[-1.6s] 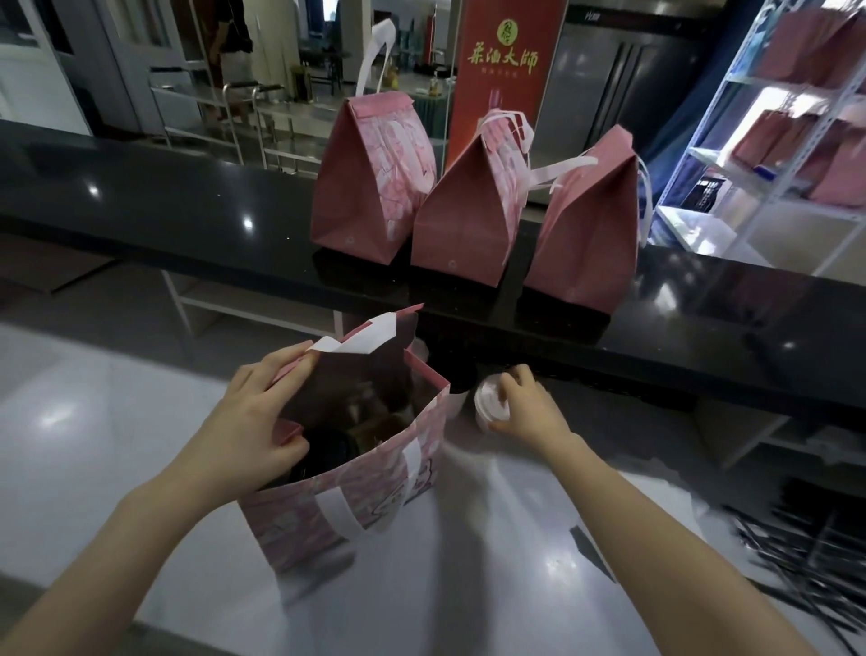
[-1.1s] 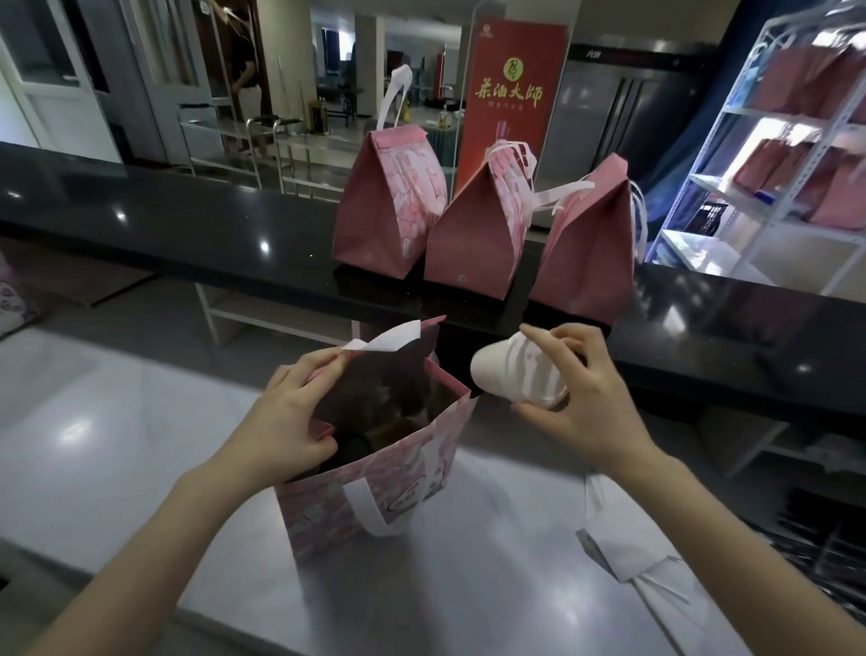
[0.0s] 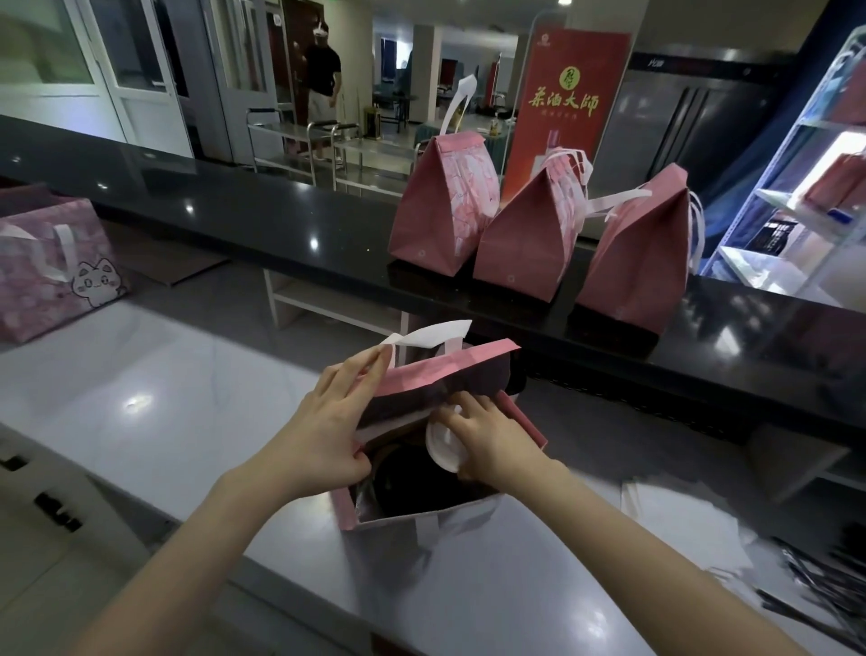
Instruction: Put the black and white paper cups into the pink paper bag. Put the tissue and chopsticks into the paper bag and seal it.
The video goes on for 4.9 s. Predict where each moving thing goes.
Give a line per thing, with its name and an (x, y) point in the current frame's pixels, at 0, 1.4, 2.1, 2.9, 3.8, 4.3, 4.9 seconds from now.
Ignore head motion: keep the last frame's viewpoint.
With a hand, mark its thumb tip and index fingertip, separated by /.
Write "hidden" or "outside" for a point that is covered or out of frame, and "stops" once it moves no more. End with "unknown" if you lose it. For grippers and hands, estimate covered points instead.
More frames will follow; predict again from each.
pink paper bag with white handles: (426, 446) (417, 439) (406, 428) (374, 427) stops
paper cup with white lid: (449, 441) (421, 415) (433, 395) stops
white tissue: hidden hidden hidden hidden (689, 525) (699, 491) (539, 385)
left hand: (364, 450)/(387, 341) (357, 422)/(371, 319) (350, 363)/(351, 321) (477, 375)/(482, 343) (681, 546)/(682, 525) (708, 504)/(709, 477) (484, 377)/(485, 358)
right hand: (461, 464)/(434, 410) (425, 415)/(406, 385) (432, 431)/(425, 414) (540, 433)/(531, 406) (708, 547)/(697, 530) (733, 508)/(730, 499) (580, 382)/(571, 369)

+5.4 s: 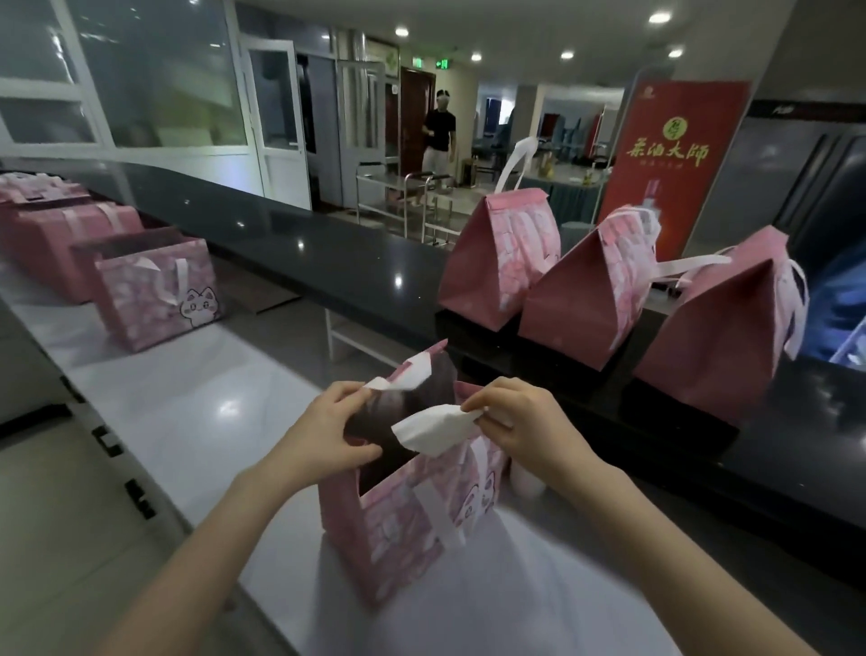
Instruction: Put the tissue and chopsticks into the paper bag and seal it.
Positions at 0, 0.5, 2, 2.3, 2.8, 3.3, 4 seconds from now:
left hand: (379, 446)/(378, 393) (370, 448)/(362, 363) (381, 478)/(382, 424) (461, 472)/(454, 430) outside outside outside
right hand: (481, 417)/(465, 409) (451, 402)/(436, 394) (504, 478)/(494, 459) (557, 504)/(548, 471) outside outside outside

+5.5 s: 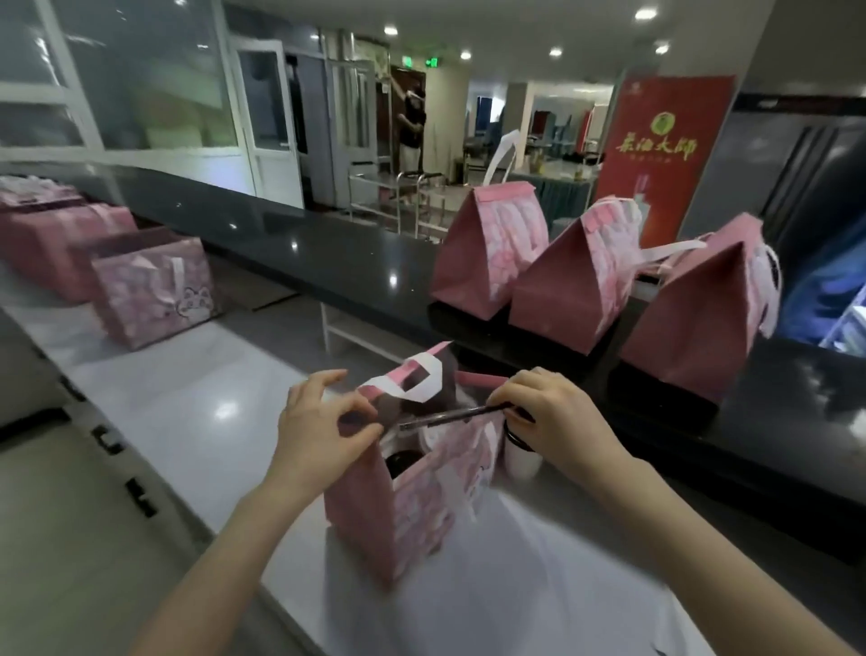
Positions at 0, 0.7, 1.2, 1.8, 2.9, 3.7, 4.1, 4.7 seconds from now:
pink paper bag with white handles: (410, 480) (422, 475) (423, 480) (418, 472) (426, 490) stops
black wrapped chopsticks: (453, 415) (375, 442) hidden hidden hidden hidden hidden hidden
left hand: (374, 429)/(373, 414) (349, 432)/(377, 366) (357, 408)/(373, 362) (375, 428)/(383, 367) (369, 427)/(372, 412) (377, 381)/(388, 392) (407, 416)/(405, 408) (417, 408)/(419, 406)
right hand: (510, 419)/(493, 406) (421, 415)/(403, 412) (428, 422)/(430, 405) (475, 435)/(450, 348) (465, 418)/(463, 407) (486, 410)/(467, 399) (442, 421)/(439, 406) (420, 414)/(420, 411)

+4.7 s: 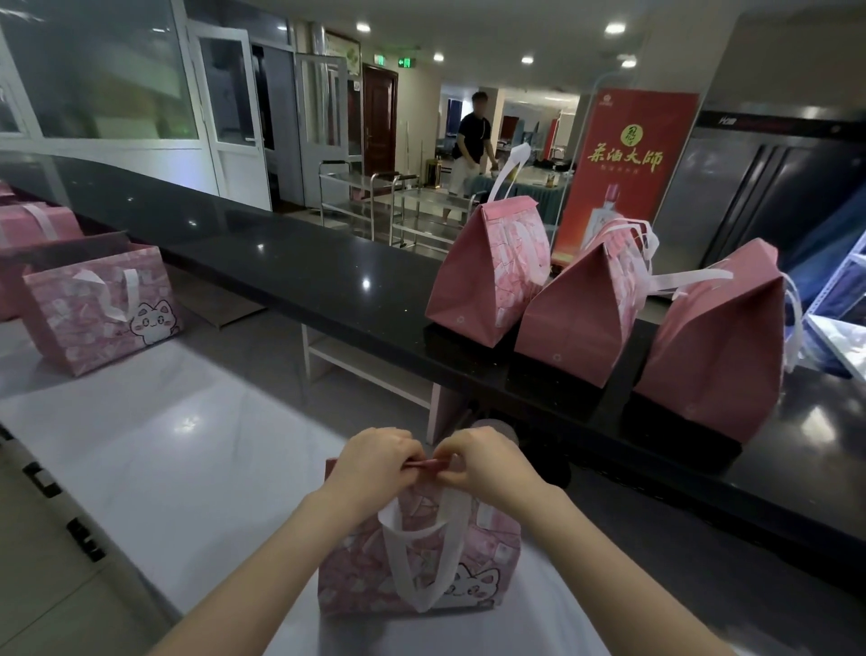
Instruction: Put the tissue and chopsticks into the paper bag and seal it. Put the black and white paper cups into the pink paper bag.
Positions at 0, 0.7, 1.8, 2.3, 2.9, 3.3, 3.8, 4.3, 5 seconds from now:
pink paper bag with white handles: (422, 534) (421, 536) (346, 531) (336, 515) (298, 359) (333, 315) (378, 300) (410, 290) (441, 275)
left hand: (427, 459)/(427, 455) (347, 484)/(355, 470) (340, 616)/(306, 540) (335, 628)/(295, 550) (235, 432)/(191, 349) (233, 354)/(216, 277) (297, 316)/(295, 255) (333, 292)/(338, 243) (343, 273)/(344, 237)
right hand: (431, 467)/(430, 461) (499, 486)/(496, 475) (378, 645)/(389, 526) (405, 602)/(392, 508) (287, 430)/(307, 343) (238, 352)/(289, 276) (345, 322)/(356, 256) (367, 292)/(386, 243) (370, 280)/(394, 242)

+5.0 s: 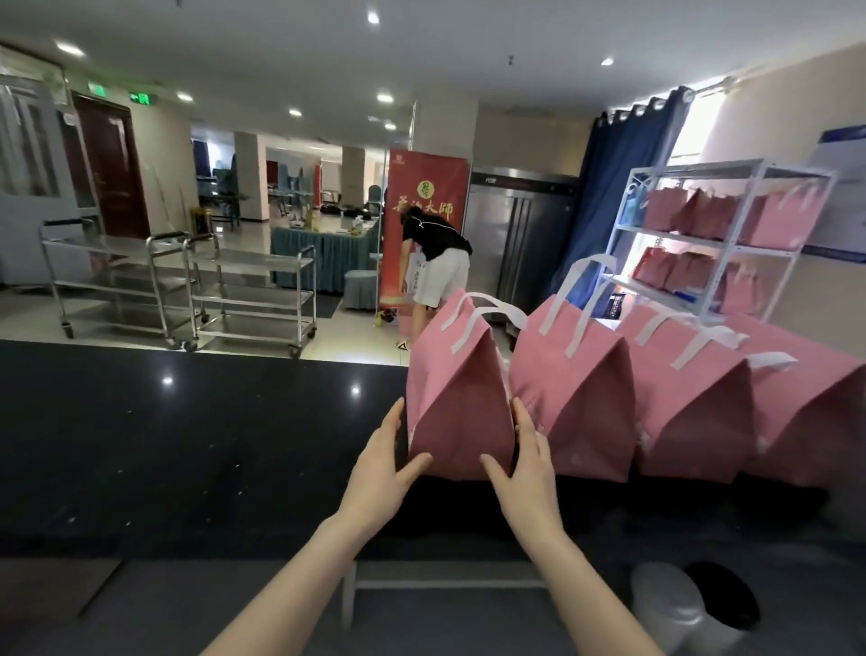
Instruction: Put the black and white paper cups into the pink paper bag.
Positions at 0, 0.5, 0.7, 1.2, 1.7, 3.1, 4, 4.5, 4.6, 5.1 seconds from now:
pink paper bag with white handles: (460, 392) (444, 385) stops
paper cup with black lid: (720, 606) (720, 606) (720, 606) (720, 606) (720, 606) (720, 606) (720, 606) (712, 609) (712, 610) outside
left hand: (430, 455)/(401, 397) outside/(183, 632) outside outside outside outside outside outside outside outside
right hand: (487, 456)/(517, 398) (273, 631)/(272, 587) outside outside outside outside outside/(777, 614) (728, 632)/(695, 560) (732, 631)/(699, 563) outside

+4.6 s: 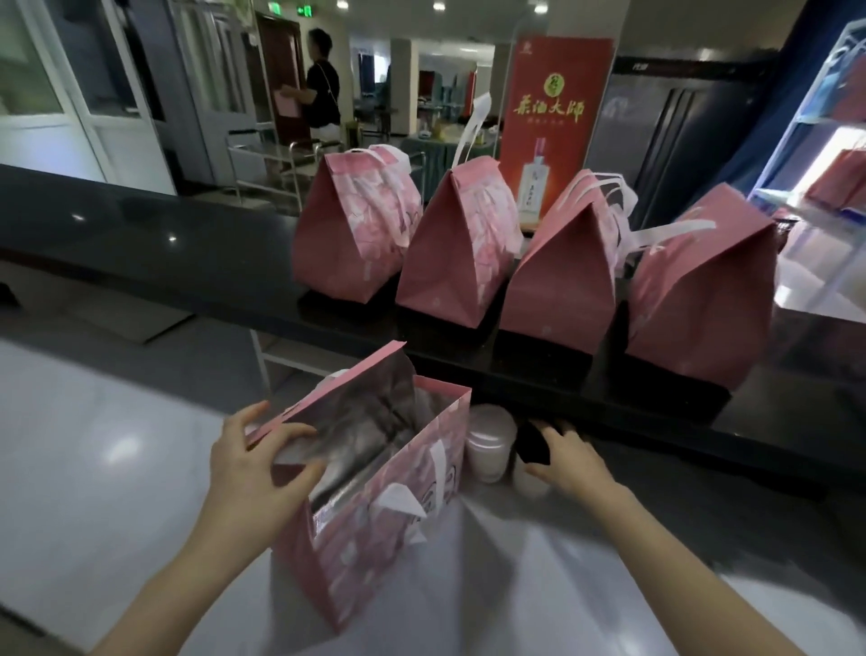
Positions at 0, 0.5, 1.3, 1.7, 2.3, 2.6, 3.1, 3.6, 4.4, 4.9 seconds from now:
pink paper bag with white handles: (372, 484) (386, 480) (405, 497) (402, 506) (381, 499) (380, 494) (376, 490) (370, 479) (356, 492) (365, 514)
paper cup with black lid: (533, 457) (549, 468) (339, 518) (333, 530) (301, 491) (302, 516) (289, 508) (295, 495) (330, 562) (330, 562)
left hand: (319, 471)/(319, 438) (298, 469)/(294, 402) (292, 525)/(308, 426) (264, 536)/(284, 428) (230, 534)/(251, 420) (223, 537)/(247, 422) (213, 528)/(240, 419) (211, 518)/(235, 414) (311, 542)/(284, 436) (327, 589)/(314, 471)
right hand: (523, 465)/(533, 416) (543, 509)/(546, 422) (337, 550)/(317, 464) (343, 560)/(320, 489) (303, 524)/(293, 447) (305, 542)/(288, 473) (292, 527)/(266, 467) (293, 517)/(273, 464) (520, 451)/(509, 427) (483, 457)/(473, 421)

